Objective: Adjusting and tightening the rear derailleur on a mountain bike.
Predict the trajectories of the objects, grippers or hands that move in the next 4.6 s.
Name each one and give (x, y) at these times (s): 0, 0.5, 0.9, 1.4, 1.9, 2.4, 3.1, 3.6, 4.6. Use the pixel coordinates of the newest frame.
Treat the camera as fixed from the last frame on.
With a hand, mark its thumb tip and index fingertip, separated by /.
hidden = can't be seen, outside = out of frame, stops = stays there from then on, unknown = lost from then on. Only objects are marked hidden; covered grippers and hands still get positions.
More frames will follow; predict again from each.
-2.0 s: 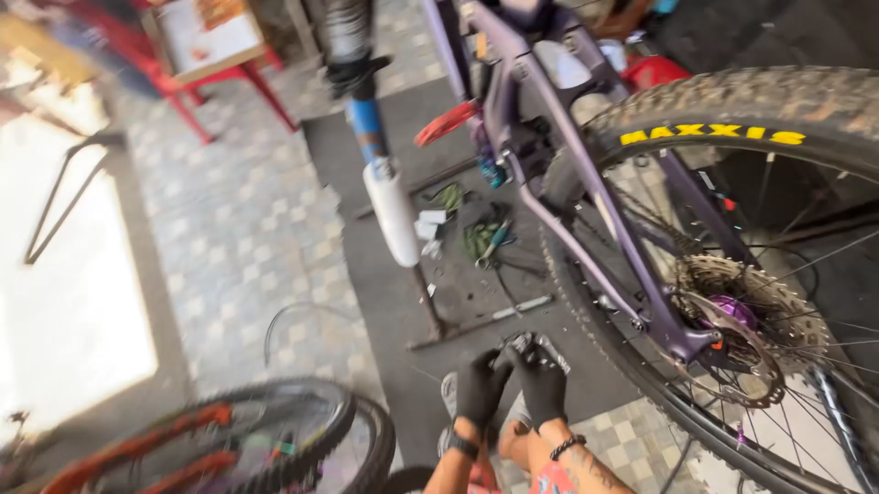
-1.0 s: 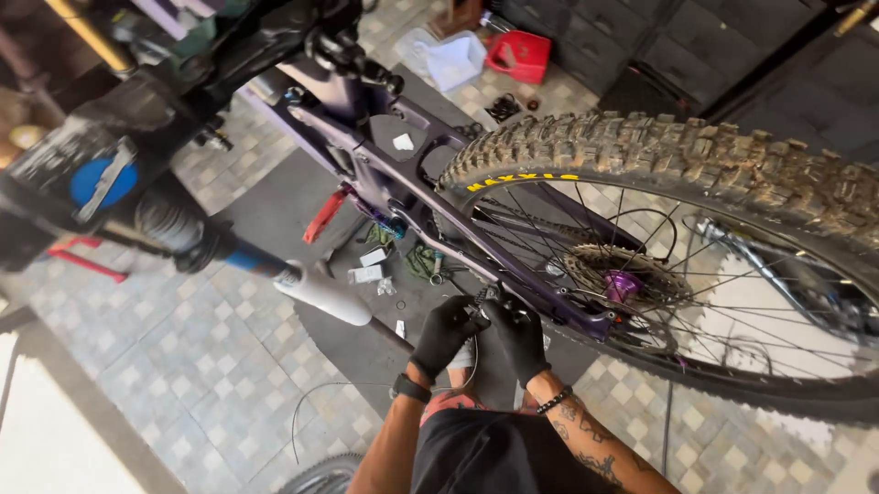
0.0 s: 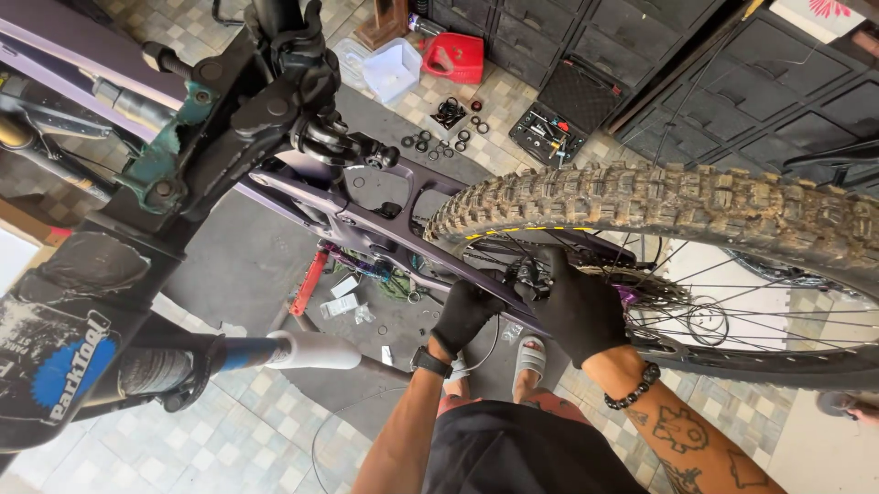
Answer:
black brake caliper with hose: (523, 274) (518, 267) (498, 254) (488, 252) (584, 292) (620, 314) (611, 317) (602, 318) (606, 321)
silver hex key tool: hidden hidden hidden hidden (656, 312) (727, 343) (689, 347) (680, 337) (694, 391)
left hand: (504, 304)/(507, 293) (498, 293)/(501, 289) (488, 287)/(489, 287) (484, 277)/(479, 280) (551, 329)/(548, 300) (626, 329)/(623, 297) (618, 317)/(614, 289) (584, 305)/(598, 296) (561, 294)/(603, 290)
right hand: (517, 289)/(543, 254) (520, 282)/(550, 275) (498, 282)/(522, 260) (480, 268)/(509, 249) (597, 315)/(613, 276) (664, 337)/(676, 297) (648, 331)/(659, 303) (639, 333)/(649, 306) (660, 376)/(644, 366)

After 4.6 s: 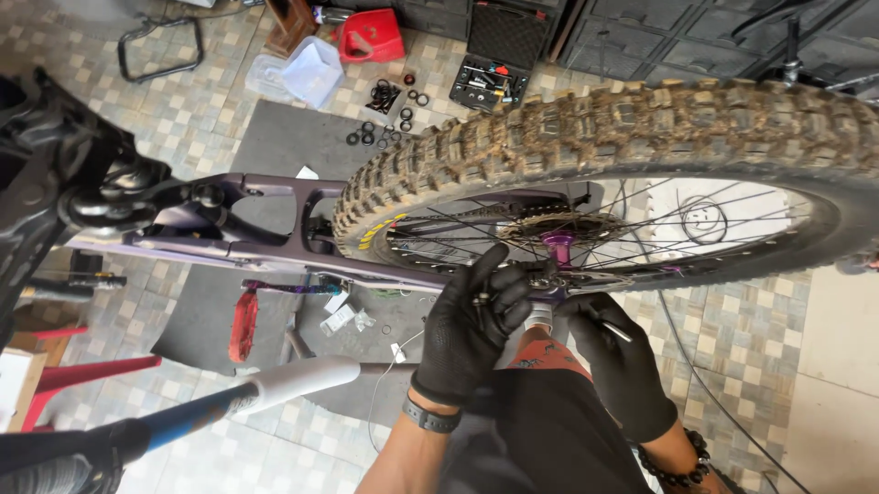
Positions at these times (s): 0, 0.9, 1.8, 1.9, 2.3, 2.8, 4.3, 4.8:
silver hex key tool: (614, 329) (569, 344) (609, 310) (610, 312) (610, 311) (606, 315) (619, 309) (619, 308)
caliper mounting bolt: (482, 296) hidden (534, 301) (532, 300) hidden hidden hidden (532, 294)
left hand: (460, 269)/(500, 253) (483, 288)/(533, 268) (514, 319)/(520, 315) (510, 308)/(527, 314) (517, 303)/(537, 317) (516, 307)/(536, 324) (507, 310)/(534, 295) (511, 315)/(533, 306)
right hand: (577, 323)/(564, 317) (532, 331)/(508, 303) (544, 311)/(533, 288) (542, 308)/(533, 286) (546, 306)/(538, 290) (546, 309)/(535, 288) (554, 302)/(547, 286) (555, 303)/(548, 289)

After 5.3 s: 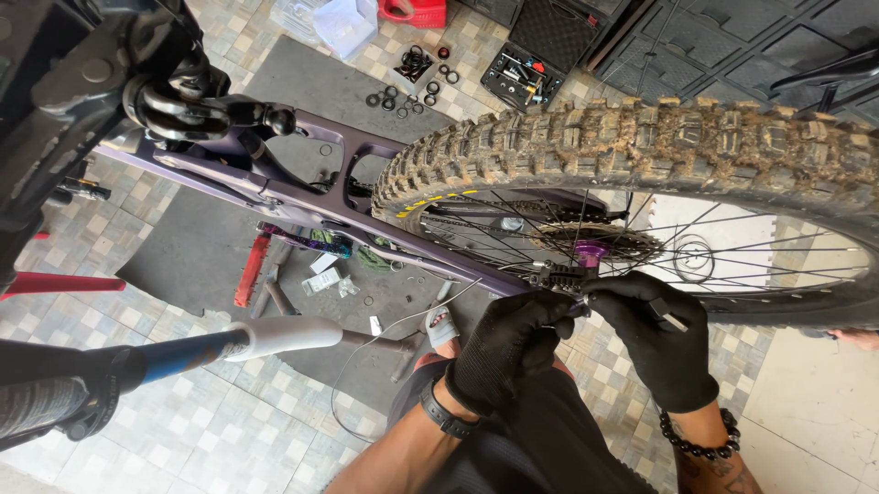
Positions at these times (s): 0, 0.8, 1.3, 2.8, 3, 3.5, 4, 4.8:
silver hex key tool: (673, 321) (689, 328) (659, 325) (619, 354) (603, 359) (627, 332) (620, 350) (590, 358)
caliper mounting bolt: (580, 302) (585, 300) (572, 300) (535, 312) hidden hidden hidden (553, 285)
left hand: (549, 302)/(572, 307) (537, 288)/(565, 297) (551, 283)/(579, 296) (531, 271)/(584, 269) (533, 274)/(583, 274) (549, 291)/(573, 284) (529, 275)/(556, 276) (533, 279)/(560, 295)
right hand: (600, 303)/(594, 288) (608, 304)/(603, 287) (588, 306)/(584, 285) (569, 337)/(552, 302) (557, 339)/(542, 304) (593, 314)/(571, 272) (559, 335)/(553, 307) (562, 331)/(549, 297)

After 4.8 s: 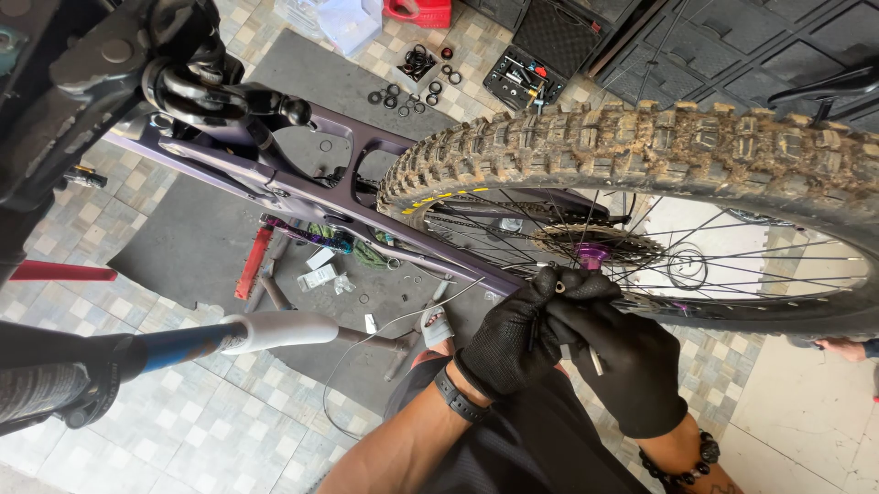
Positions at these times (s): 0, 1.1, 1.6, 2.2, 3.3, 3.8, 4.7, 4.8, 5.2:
silver hex key tool: (595, 360) (603, 348) (597, 370) (569, 366) (637, 325) (607, 332) (605, 391) (589, 385) (576, 383)
caliper mounting bolt: (559, 287) hidden hidden hidden (560, 288) (551, 301) stops
caliper mounting bolt: hidden hidden hidden hidden hidden (557, 333) (534, 343) (535, 344) (536, 331)
left hand: (539, 280)/(566, 297) (540, 277)/(574, 296) (532, 271)/(568, 281) (532, 272)/(569, 278) (538, 277)/(569, 284) (540, 278)/(567, 298) (538, 281)/(572, 283) stops
right hand: (566, 333)/(555, 299) (573, 315)/(558, 283) (565, 338)/(555, 311) (531, 345)/(533, 309) (574, 293)/(585, 268) (564, 308)/(559, 272) (553, 360)/(556, 340) (546, 363)/(550, 342) (545, 364)/(542, 345)

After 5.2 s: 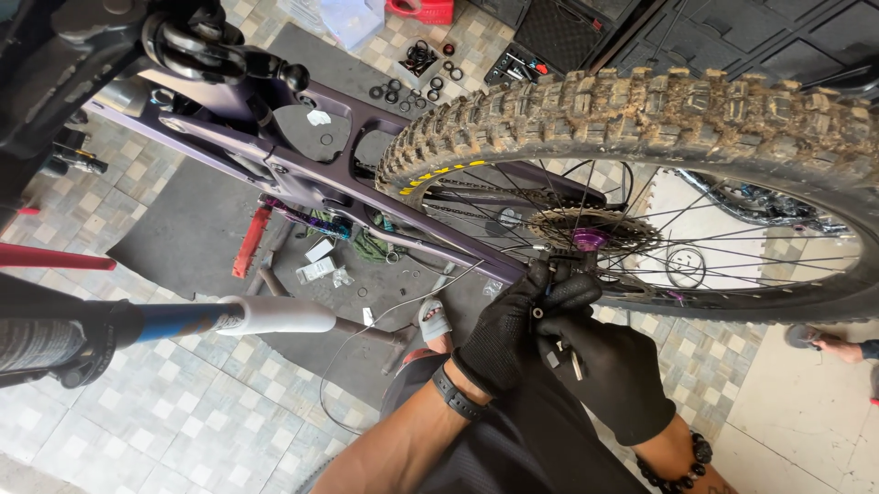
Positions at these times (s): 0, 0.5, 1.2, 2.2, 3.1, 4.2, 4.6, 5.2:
silver hex key tool: (575, 364) (625, 366) (677, 340) (620, 343) (645, 339) (635, 358) (618, 377) (646, 327)
caliper mounting bolt: (552, 279) (553, 283) (554, 291) (565, 294) hidden hidden hidden (614, 275)
left hand: (533, 265)/(577, 268) (532, 263)/(564, 268) (544, 286)/(566, 268) (551, 287)/(554, 296) (559, 333)/(567, 325) (569, 302)/(571, 318) (575, 323)/(573, 340) (582, 277)/(572, 238)
right hand: (544, 345)/(542, 326) (569, 333)/(567, 318) (610, 308)/(620, 298) (566, 304)/(576, 283) (588, 337)/(589, 305) (589, 319)/(600, 299) (596, 347)/(583, 319) (612, 287)/(623, 272)

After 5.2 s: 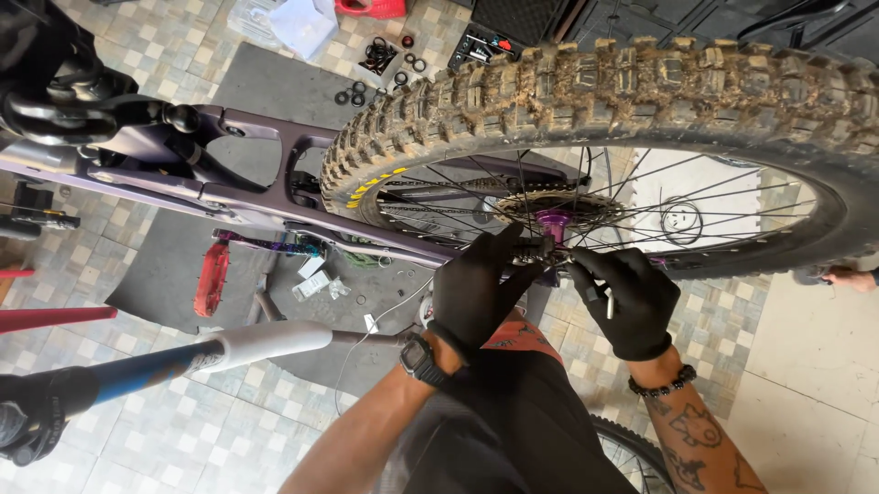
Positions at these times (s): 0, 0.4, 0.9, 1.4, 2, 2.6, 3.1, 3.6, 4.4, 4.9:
black brake caliper with hose: (529, 252) (535, 251) (532, 253) (528, 248) hidden hidden (502, 252) stops
silver hex key tool: (610, 303) (593, 301) (588, 312) (615, 318) (579, 351) (554, 358) (560, 329) (571, 329) (581, 338) (597, 324)
caliper mounting bolt: hidden hidden hidden hidden (499, 296) (494, 297) (497, 306) (496, 316) (524, 319) (520, 305)
left hand: (537, 262)/(522, 224) (530, 272)/(531, 246) (537, 256)/(535, 235) (537, 260)/(529, 224) (462, 250)/(531, 234) (462, 249)/(538, 233) (465, 253)/(543, 241) (477, 260)/(544, 252) (486, 258)/(555, 258) (495, 261)/(556, 258)
right hand: (573, 267)/(579, 251) (568, 269)/(561, 249) (562, 281)/(565, 251) (574, 291)/(587, 270) (525, 322)/(528, 295) (501, 336)/(502, 321) (534, 307)/(505, 274) (533, 323)/(517, 290) (545, 334)/(528, 304) (540, 315)/(534, 289)

